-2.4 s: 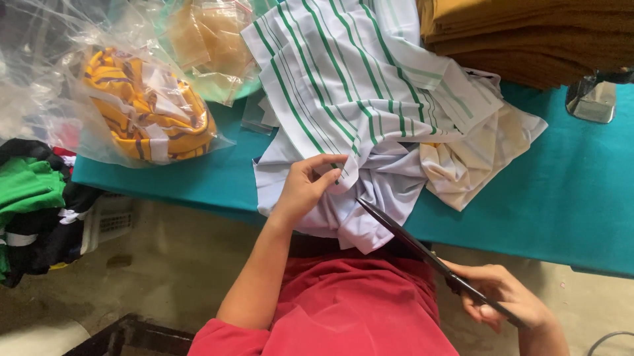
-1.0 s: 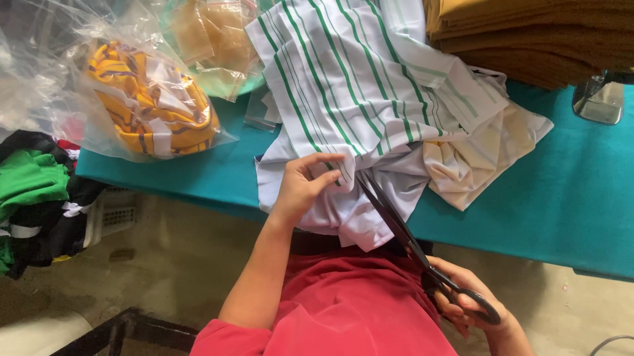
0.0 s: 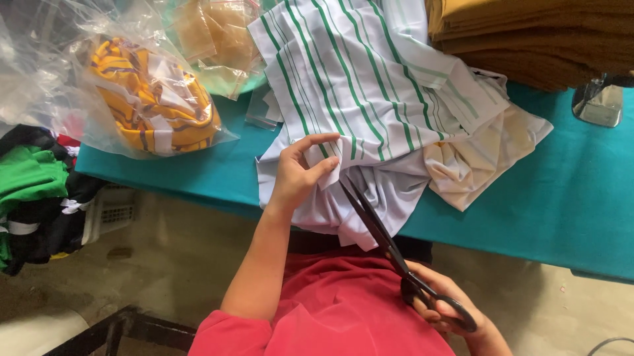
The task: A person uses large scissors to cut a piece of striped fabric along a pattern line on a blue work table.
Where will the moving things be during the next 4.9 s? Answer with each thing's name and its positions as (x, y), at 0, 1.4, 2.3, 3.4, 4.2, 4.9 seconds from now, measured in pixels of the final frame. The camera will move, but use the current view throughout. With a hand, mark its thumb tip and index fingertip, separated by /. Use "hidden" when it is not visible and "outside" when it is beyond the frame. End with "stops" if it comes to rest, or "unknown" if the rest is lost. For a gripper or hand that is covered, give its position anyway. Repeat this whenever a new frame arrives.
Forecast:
large black scissors: (396, 257) (373, 238) (372, 238) (368, 239) stops
left hand: (337, 159)/(339, 140) (349, 179)/(339, 130) (348, 182)/(336, 132) (346, 184)/(337, 139) (345, 187)/(333, 134) (336, 171)/(334, 138)
right hand: (441, 304)/(392, 262) (393, 294)/(374, 239) (394, 295)/(372, 239) (389, 295)/(367, 238) (377, 291)/(369, 238) (371, 288)/(368, 237)

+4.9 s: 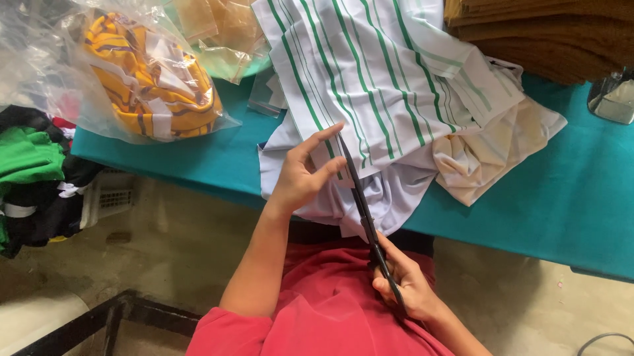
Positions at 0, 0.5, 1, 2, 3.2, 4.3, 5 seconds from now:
large black scissors: (369, 229) (370, 227) (369, 225) (381, 207) (409, 33) hidden (385, 73)
white fabric with green stripes: (371, 77) (371, 77) (372, 76) (371, 72) (371, 40) outside outside
left hand: (344, 162)/(342, 127) (344, 163)/(334, 119) (352, 179)/(337, 116) (337, 120)/(335, 83) (342, 71)/(358, 45) (374, 47)/(389, 30) (339, 41)/outside
right hand: (375, 282)/(373, 229) (376, 281)/(376, 229) (380, 281)/(371, 225) (395, 267)/(386, 208) (426, 96)/(444, 41) (471, 0)/outside (409, 125)/(372, 94)

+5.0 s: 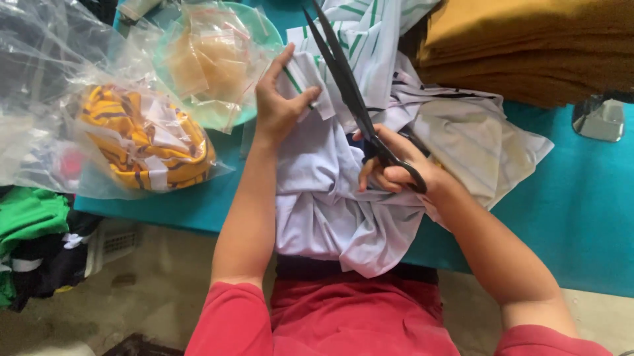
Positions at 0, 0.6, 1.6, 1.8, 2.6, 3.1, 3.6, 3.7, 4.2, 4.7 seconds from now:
large black scissors: (364, 121) (386, 171) (341, 137) (337, 130) (345, 126) (341, 135) stops
white fabric with green stripes: (359, 44) (349, 54) (348, 52) (343, 51) (351, 47) (346, 48) stops
left hand: (320, 87)/(294, 44) (306, 82)/(300, 42) (314, 88)/(291, 37) (308, 84)/(285, 33) (305, 69)/(282, 29) (301, 67)/(285, 25) (305, 76)/(294, 39) (304, 77)/(292, 39) (303, 92)/(295, 40) (292, 69)/(280, 38)
right hand: (390, 171)/(355, 137) (426, 207)/(383, 185) (358, 178)/(338, 157) (361, 171)/(335, 148) (359, 178)/(342, 148) (358, 186)/(339, 155) stops

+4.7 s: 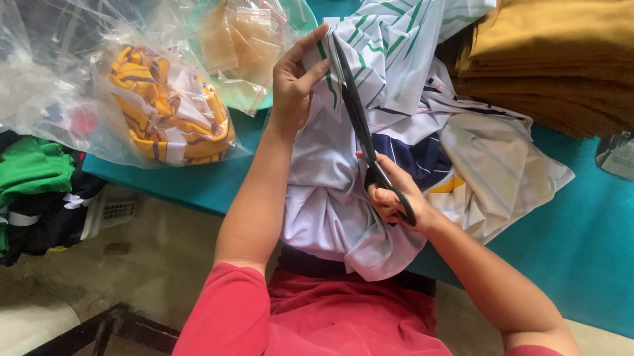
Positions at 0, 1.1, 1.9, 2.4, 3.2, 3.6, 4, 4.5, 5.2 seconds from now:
left hand: (330, 63)/(324, 29) (356, 87)/(339, 30) (360, 84)/(343, 32) (353, 81)/(336, 27) (365, 87)/(345, 30) (350, 76)/(340, 31) (364, 97)/(344, 26) (365, 97)/(347, 30) (349, 68)/(343, 33)

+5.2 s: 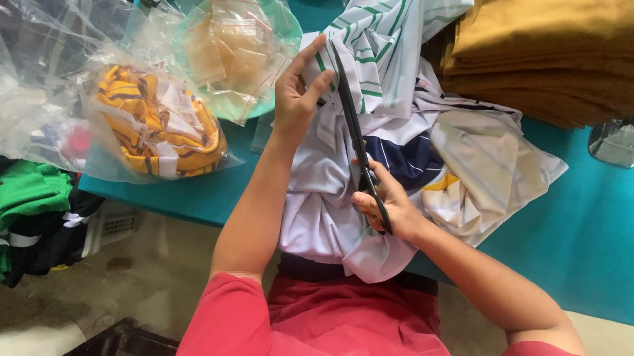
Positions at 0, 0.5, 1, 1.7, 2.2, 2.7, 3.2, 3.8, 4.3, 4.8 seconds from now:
large black scissors: (359, 146) (360, 146) (361, 146) (360, 146) (360, 146) (360, 146) (360, 147) (430, 162) (429, 45) (421, 45)
left hand: (332, 74)/(324, 40) (336, 87)/(322, 37) (342, 92)/(325, 39) (342, 91)/(324, 38) (330, 73)/(322, 39) (332, 79)/(321, 40) (330, 80)/(319, 39) (315, 73)/(308, 37) (324, 80)/(321, 46) (334, 81)/(333, 51)
right hand: (355, 195)/(351, 165) (358, 196)/(353, 165) (361, 196)/(353, 165) (359, 196)/(353, 165) (361, 198)/(354, 164) (362, 198)/(353, 164) (362, 198)/(354, 164) (425, 231)/(437, 175) (395, 119)/(441, 67) (407, 110)/(433, 62)

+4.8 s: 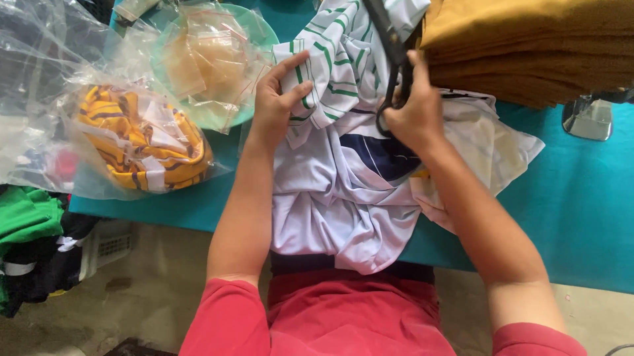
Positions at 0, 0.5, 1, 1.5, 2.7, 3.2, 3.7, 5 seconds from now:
large black scissors: (390, 42) (525, 30) (481, 58) hidden (380, 205) (367, 206) (358, 191) (357, 176)
white fabric with green stripes: (347, 59) (374, 62) (358, 93) (332, 17) (332, 65) stops
left hand: (311, 84)/(307, 55) (309, 87)/(317, 57) (299, 94)/(316, 87) (291, 68)/(299, 41) (315, 109)/(312, 75) (321, 112)/(320, 81) (331, 127)/(323, 78) (322, 105)/(318, 75)
right hand: (385, 104)/(404, 57) (470, 54)/(516, 11) (445, 98)/(475, 54) (528, 0)/outside (410, 255)/(382, 205) (391, 253)/(369, 207) (379, 244)/(362, 197) (372, 229)/(358, 182)

